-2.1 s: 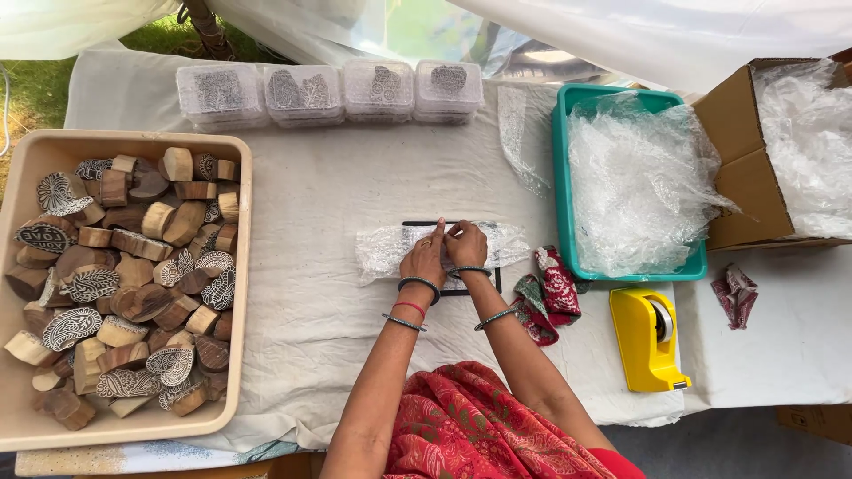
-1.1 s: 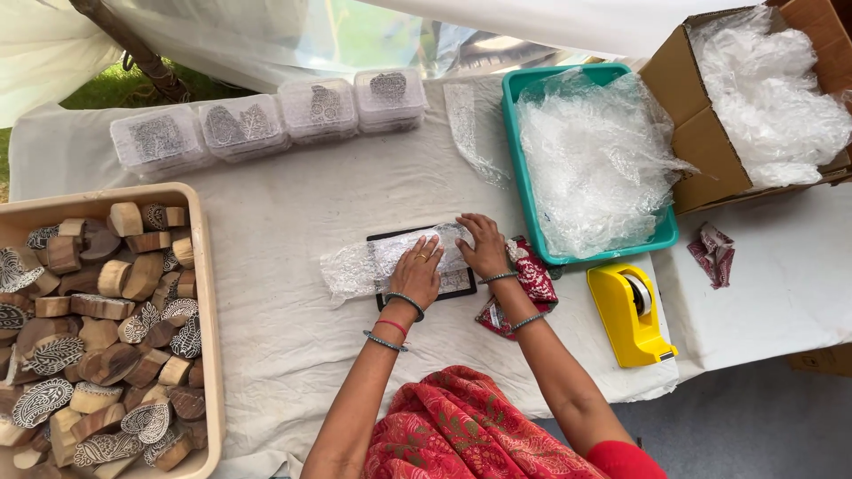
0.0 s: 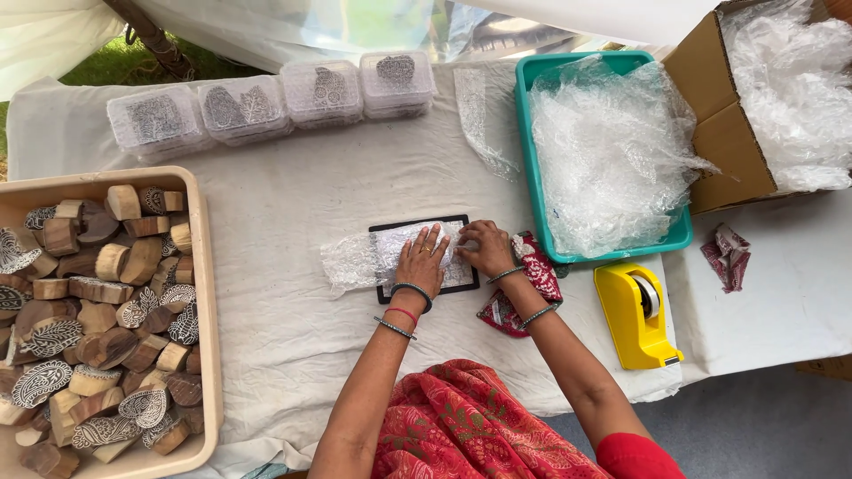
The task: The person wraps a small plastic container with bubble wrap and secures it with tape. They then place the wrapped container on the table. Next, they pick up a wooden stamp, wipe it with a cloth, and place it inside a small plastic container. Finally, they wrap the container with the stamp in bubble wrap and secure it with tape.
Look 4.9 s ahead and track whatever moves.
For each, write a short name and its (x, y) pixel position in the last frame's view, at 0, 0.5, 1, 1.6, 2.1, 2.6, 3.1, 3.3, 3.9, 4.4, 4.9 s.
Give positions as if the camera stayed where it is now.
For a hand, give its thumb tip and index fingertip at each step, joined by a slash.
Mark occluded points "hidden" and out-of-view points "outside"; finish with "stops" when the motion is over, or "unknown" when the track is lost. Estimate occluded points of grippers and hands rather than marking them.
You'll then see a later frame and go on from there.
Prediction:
left hand: (443, 270)/(449, 236) (443, 271)/(449, 236) (440, 272)/(449, 236) (439, 266)/(443, 235) (413, 236)/(404, 227) (405, 248)/(406, 230) (417, 247)/(416, 244) (421, 248)/(423, 246) (432, 231)/(421, 204) (442, 240)/(444, 227) (439, 236)/(444, 219)
right hand: (456, 252)/(461, 243) (463, 244)/(475, 230) (452, 232)/(457, 223) (443, 237)/(446, 228) (443, 248)/(436, 233) (462, 245)/(463, 229) (454, 239)/(448, 219) (447, 258)/(435, 224) (465, 230)/(465, 228) (466, 227)/(466, 219) (459, 229)/(456, 223)

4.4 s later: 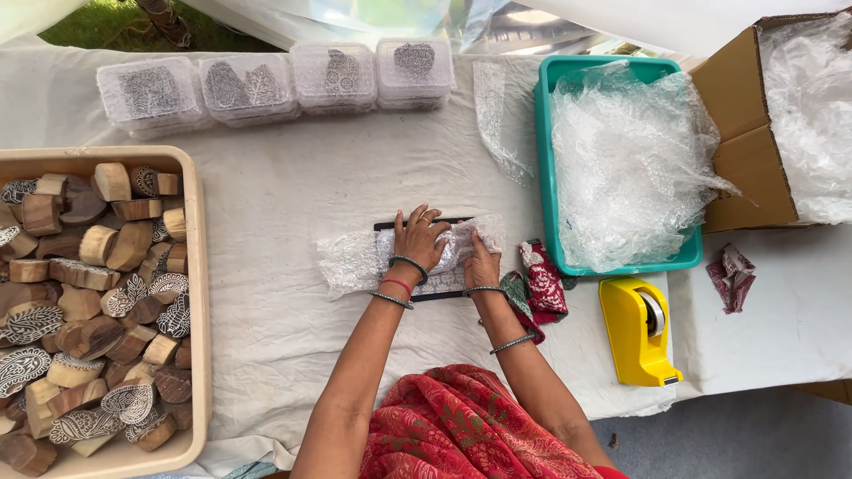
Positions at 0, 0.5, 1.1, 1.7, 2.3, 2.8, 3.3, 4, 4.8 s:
bubble wrap sheet: (407, 254) (405, 255) (384, 257) (382, 255) (387, 251) (387, 253) (387, 255) (389, 253) (399, 247)
left hand: (446, 242)/(449, 229) (446, 239)/(451, 222) (433, 282)/(427, 245) (399, 275)/(417, 247) (399, 273)/(407, 247) (402, 276)/(407, 252) (386, 310)/(390, 305) (375, 280)/(376, 276) (375, 262)/(379, 257)
right hand: (473, 231)/(472, 222) (465, 232)/(462, 225) (429, 240)/(445, 218) (401, 259)/(418, 225) (449, 244)/(441, 227) (417, 262)/(407, 241) (414, 258)/(404, 238) (418, 261)/(401, 238) (404, 289)/(387, 262)

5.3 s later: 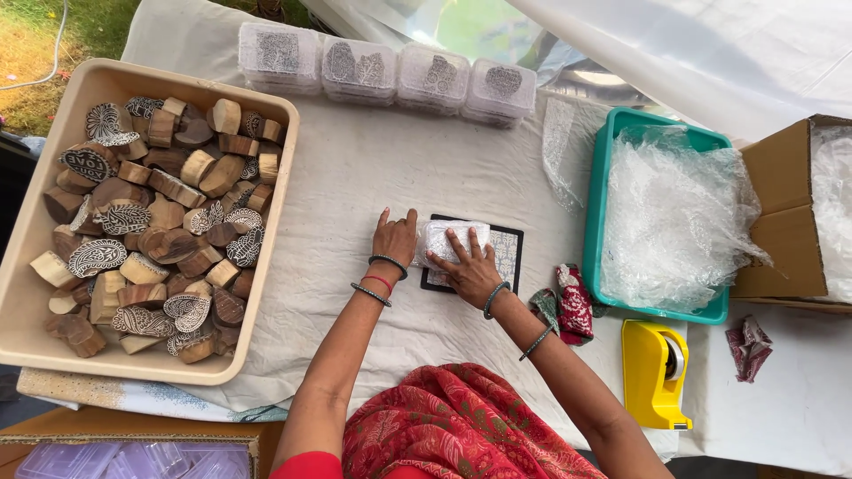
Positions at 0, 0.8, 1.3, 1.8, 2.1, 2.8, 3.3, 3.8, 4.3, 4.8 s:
left hand: (407, 233)/(410, 222) (413, 264)/(412, 238) (408, 250)/(414, 244) (402, 252)/(397, 234) (403, 253)/(377, 218) (421, 237)/(420, 228) (437, 262)/(433, 239) (412, 265)/(412, 240) (437, 257)/(431, 225) (445, 260)/(444, 230)
right hand: (440, 278)/(427, 253) (438, 278)/(426, 253) (445, 269)/(418, 243) (437, 269)/(418, 237) (441, 272)/(417, 239) (448, 268)/(455, 224) (455, 250)/(464, 221) (450, 242)/(458, 240) (454, 243)/(457, 244) (456, 244)/(459, 234)

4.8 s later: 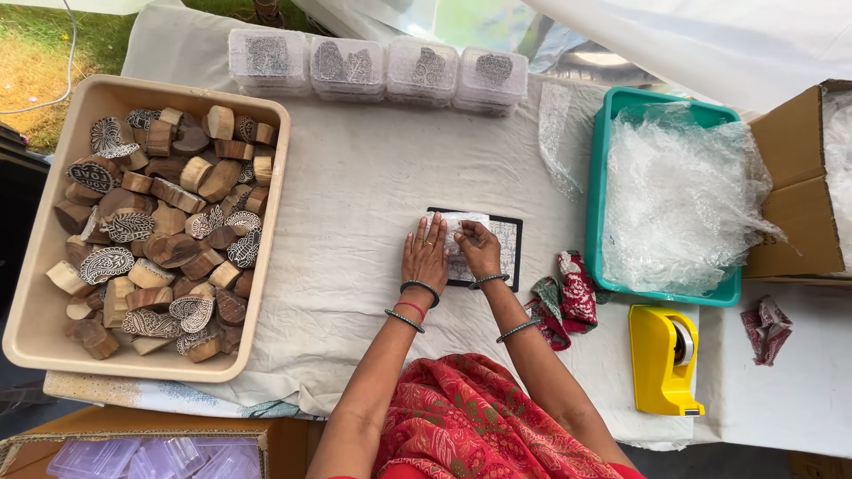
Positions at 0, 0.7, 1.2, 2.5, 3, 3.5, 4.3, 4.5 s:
left hand: (447, 249)/(444, 219) (463, 261)/(447, 218) (450, 247)/(451, 225) (457, 245)/(457, 206) (450, 248)/(457, 226) (461, 256)/(467, 233) (451, 247)/(462, 221) (450, 246)/(462, 220)
right hand: (457, 233)/(461, 223) (454, 227)/(462, 212) (455, 231)/(460, 221) (477, 250)/(467, 217) (477, 253)/(469, 232) (466, 244)/(471, 240) (470, 259)/(467, 232) (466, 270)/(466, 240)

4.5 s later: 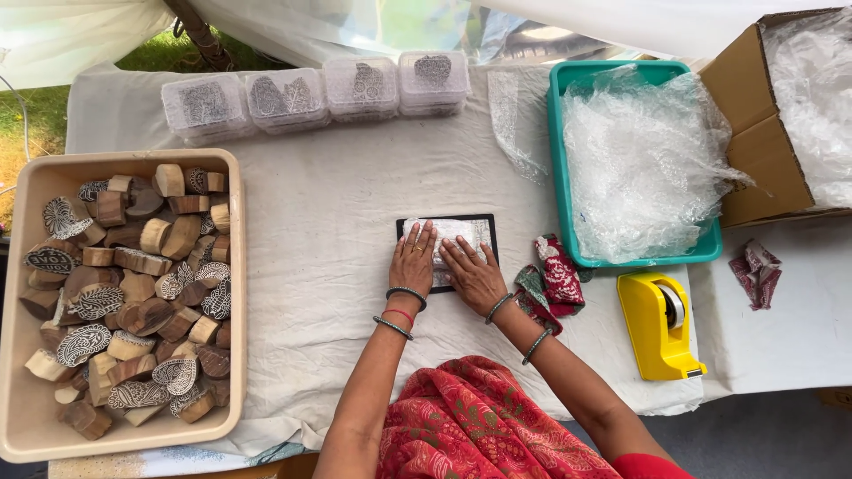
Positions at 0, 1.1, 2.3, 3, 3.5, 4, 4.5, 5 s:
strip of clear tape: hidden hidden (693, 367) (572, 304) (475, 253) (440, 229) stops
right hand: (446, 276)/(440, 246) (621, 300)/(628, 296) (697, 377)/(695, 383) (708, 396)/(731, 398) (478, 252)/(488, 257) (440, 227)/(453, 232) (440, 228)/(452, 228) (446, 234)/(461, 231)

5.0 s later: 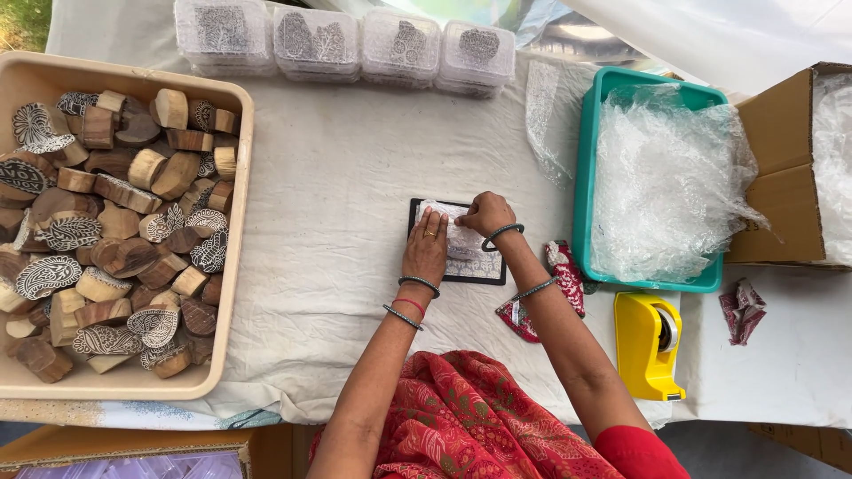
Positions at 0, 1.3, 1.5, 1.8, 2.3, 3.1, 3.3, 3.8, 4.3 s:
strip of clear tape: hidden hidden hidden (675, 371) (657, 387) (445, 230) (445, 231) (448, 232) (454, 236)
right hand: (458, 223)/(473, 223) (670, 358)/(669, 359) (662, 360)/(662, 360) (679, 377)/(676, 378) (658, 390)/(657, 395) (449, 230)/(457, 232) (449, 233)/(458, 233) (450, 238)/(467, 229) (458, 240)/(486, 234)

